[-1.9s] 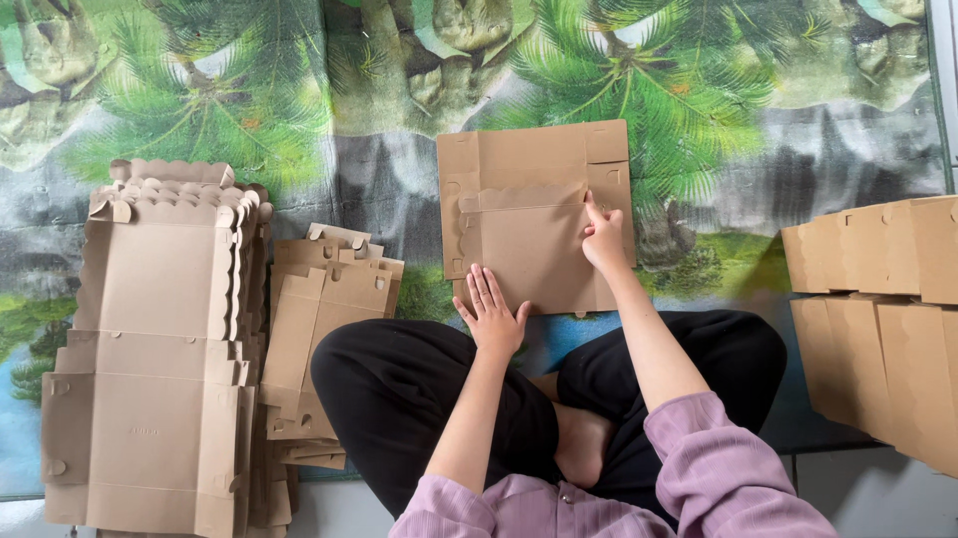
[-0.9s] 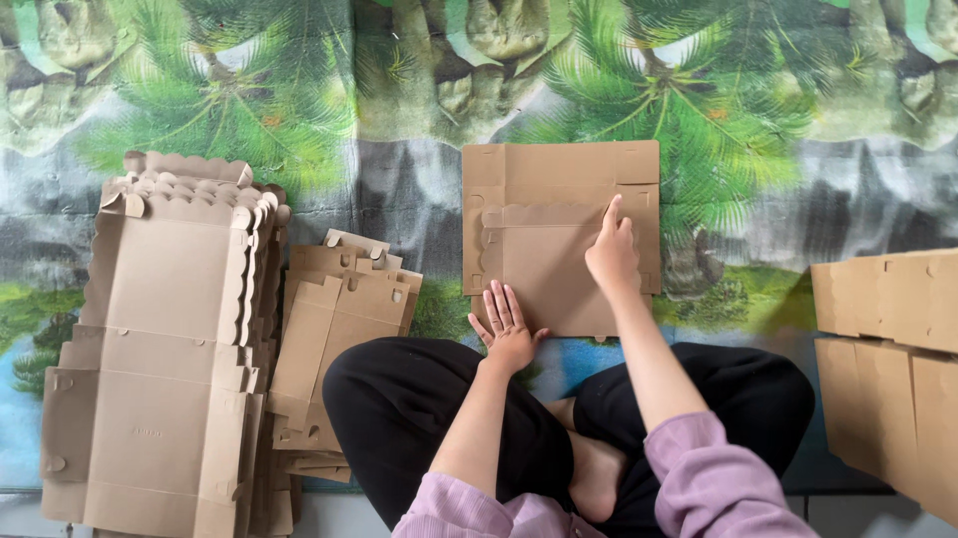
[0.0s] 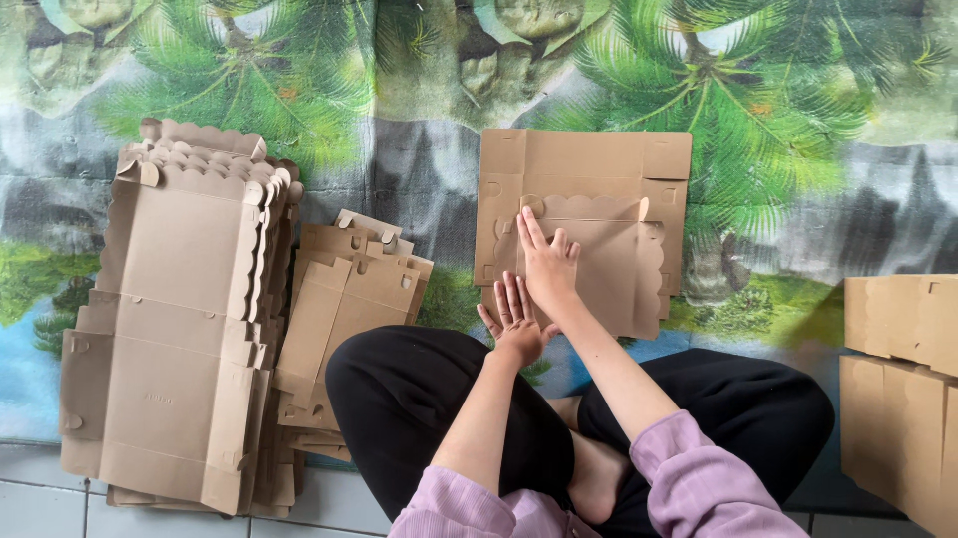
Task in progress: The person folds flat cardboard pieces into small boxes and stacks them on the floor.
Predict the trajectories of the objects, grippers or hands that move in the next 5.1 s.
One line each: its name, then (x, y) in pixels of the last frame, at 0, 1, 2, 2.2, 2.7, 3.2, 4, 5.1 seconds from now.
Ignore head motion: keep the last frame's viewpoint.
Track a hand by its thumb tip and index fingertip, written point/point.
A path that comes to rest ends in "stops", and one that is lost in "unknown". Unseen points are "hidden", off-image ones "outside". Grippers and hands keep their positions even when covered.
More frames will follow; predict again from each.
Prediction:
right hand: (536, 273)/(521, 219) (509, 276)/(490, 231) (595, 236)/(592, 202) (602, 270)/(589, 240) (634, 245)/(624, 228) (654, 220)/(643, 223) (528, 232)/(514, 212) (517, 254)/(527, 219)

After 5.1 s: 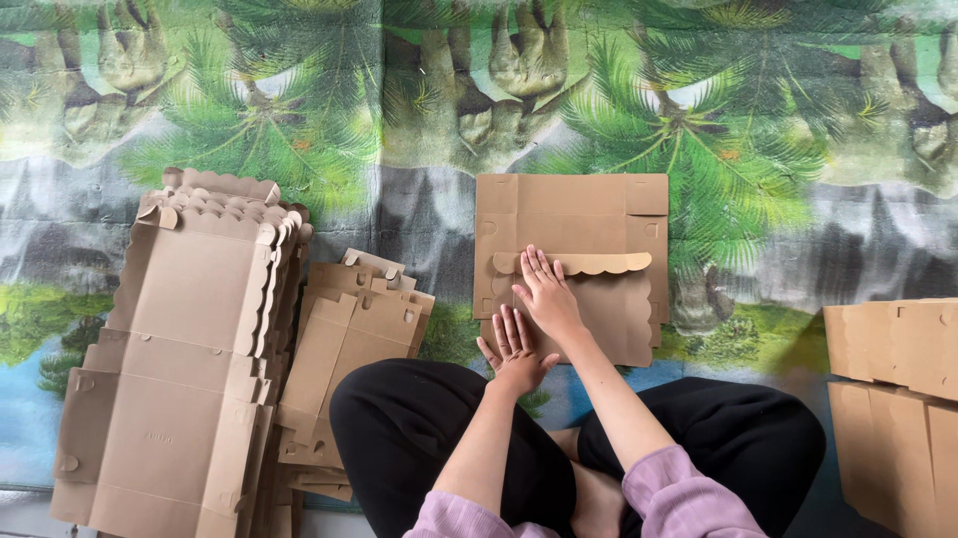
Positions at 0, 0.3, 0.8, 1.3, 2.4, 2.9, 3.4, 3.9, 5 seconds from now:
right hand: (514, 288)/(522, 255) (548, 286)/(559, 256) (621, 273)/(645, 254) (593, 297)/(600, 258) (536, 303)/(519, 263) (580, 298)/(564, 262) (639, 295)/(631, 261) (605, 294)/(621, 261) (512, 309)/(490, 268)

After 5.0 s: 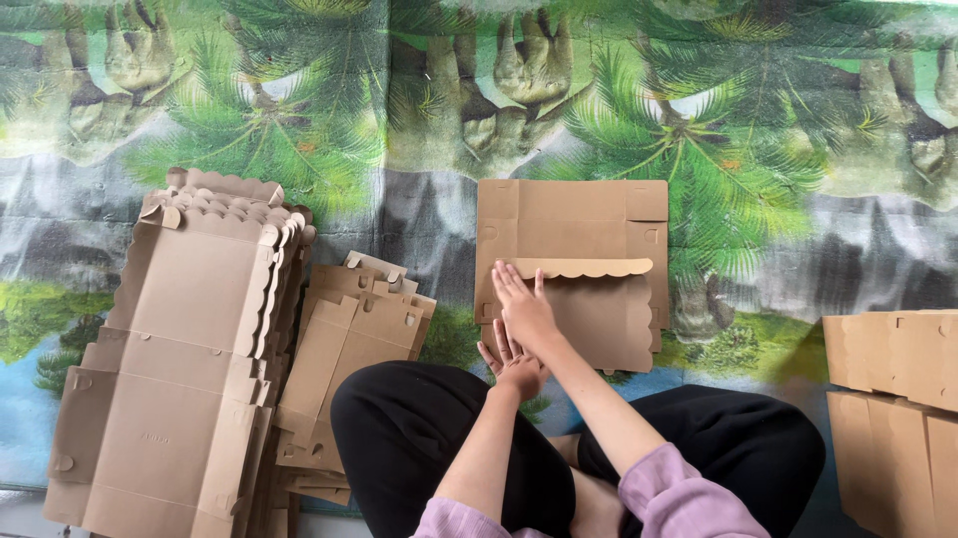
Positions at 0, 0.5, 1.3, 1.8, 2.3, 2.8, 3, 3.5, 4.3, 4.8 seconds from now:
left hand: (553, 363)/(523, 327) (561, 359)/(518, 318) (561, 359)/(519, 317) (563, 360)/(519, 317) (564, 359)/(519, 318) (561, 359)/(517, 318) (561, 361)/(517, 318) (518, 360)/(485, 326) (523, 408)/(527, 366) (523, 391)/(526, 360)
right hand: (513, 314)/(492, 273) (629, 323)/(632, 278) (617, 349)/(608, 295) (623, 327)/(615, 272) (620, 389)/(613, 333) (605, 406)/(605, 357) (603, 404)/(605, 357) (600, 409)/(608, 363) (585, 382)/(579, 350) (546, 376)/(520, 339)

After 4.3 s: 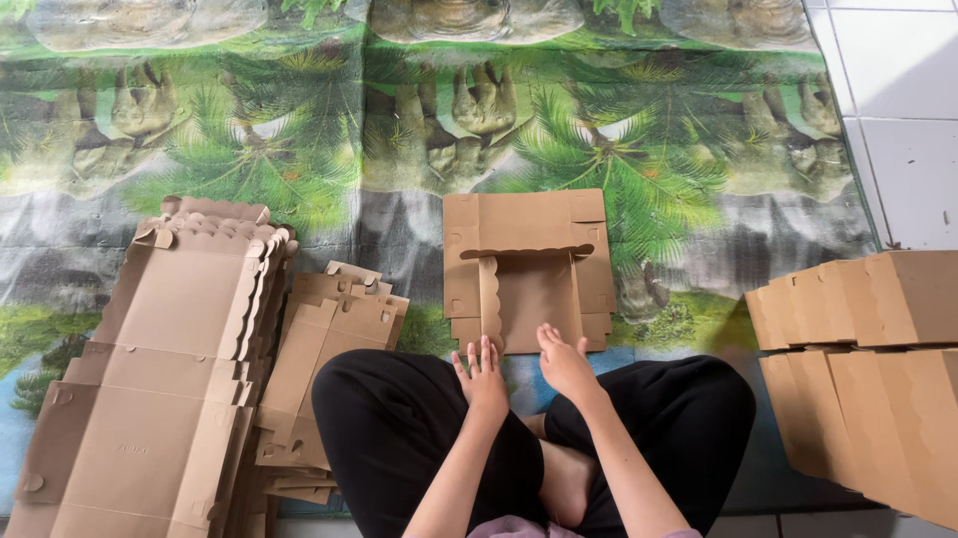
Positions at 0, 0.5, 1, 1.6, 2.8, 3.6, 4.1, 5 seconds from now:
brown cardboard box blank with scalloped lid: (528, 272) (527, 270) (528, 271) (527, 271) (528, 272) (553, 273) (548, 186) (549, 240)
left hand: (490, 382)/(492, 346) (491, 373)/(493, 347) (485, 372)/(492, 345) (483, 373)/(491, 345) (480, 368)/(491, 344) (454, 335)/(467, 333) (439, 325)/(447, 317) (463, 339)/(441, 331)
right hand: (544, 355)/(538, 331) (508, 352)/(484, 322) (499, 327)/(477, 285) (502, 319)/(477, 278) (588, 357)/(596, 327) (589, 326)/(593, 329) (638, 147)/(649, 137) (724, 416)/(741, 386)

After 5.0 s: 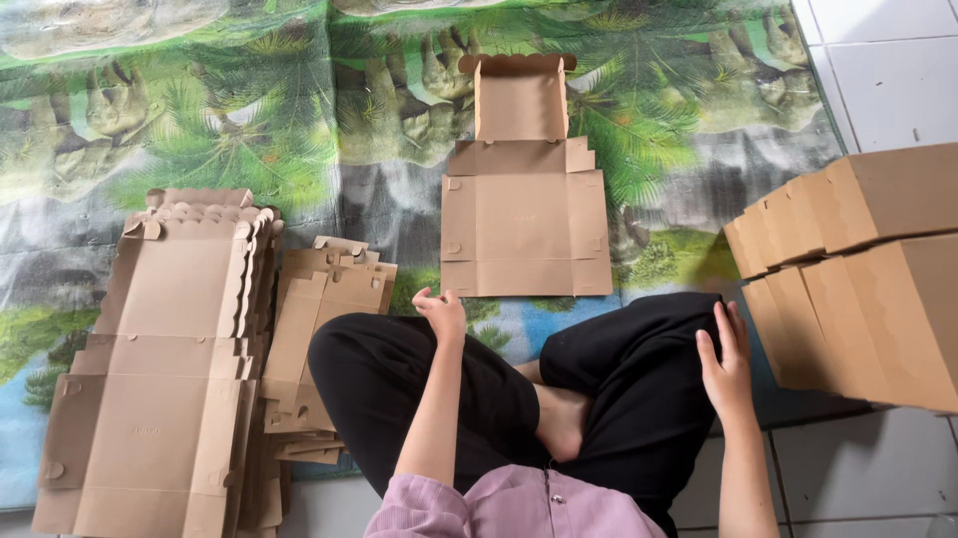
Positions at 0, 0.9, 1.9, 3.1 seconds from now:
left hand: (452, 298)/(430, 293) (503, 323)/(492, 307) (466, 311)/(466, 288) (456, 339)/(456, 322)
right hand: (703, 334)/(717, 304) (649, 432)/(649, 432) (869, 405)/(837, 392) (572, 283)/(608, 257)

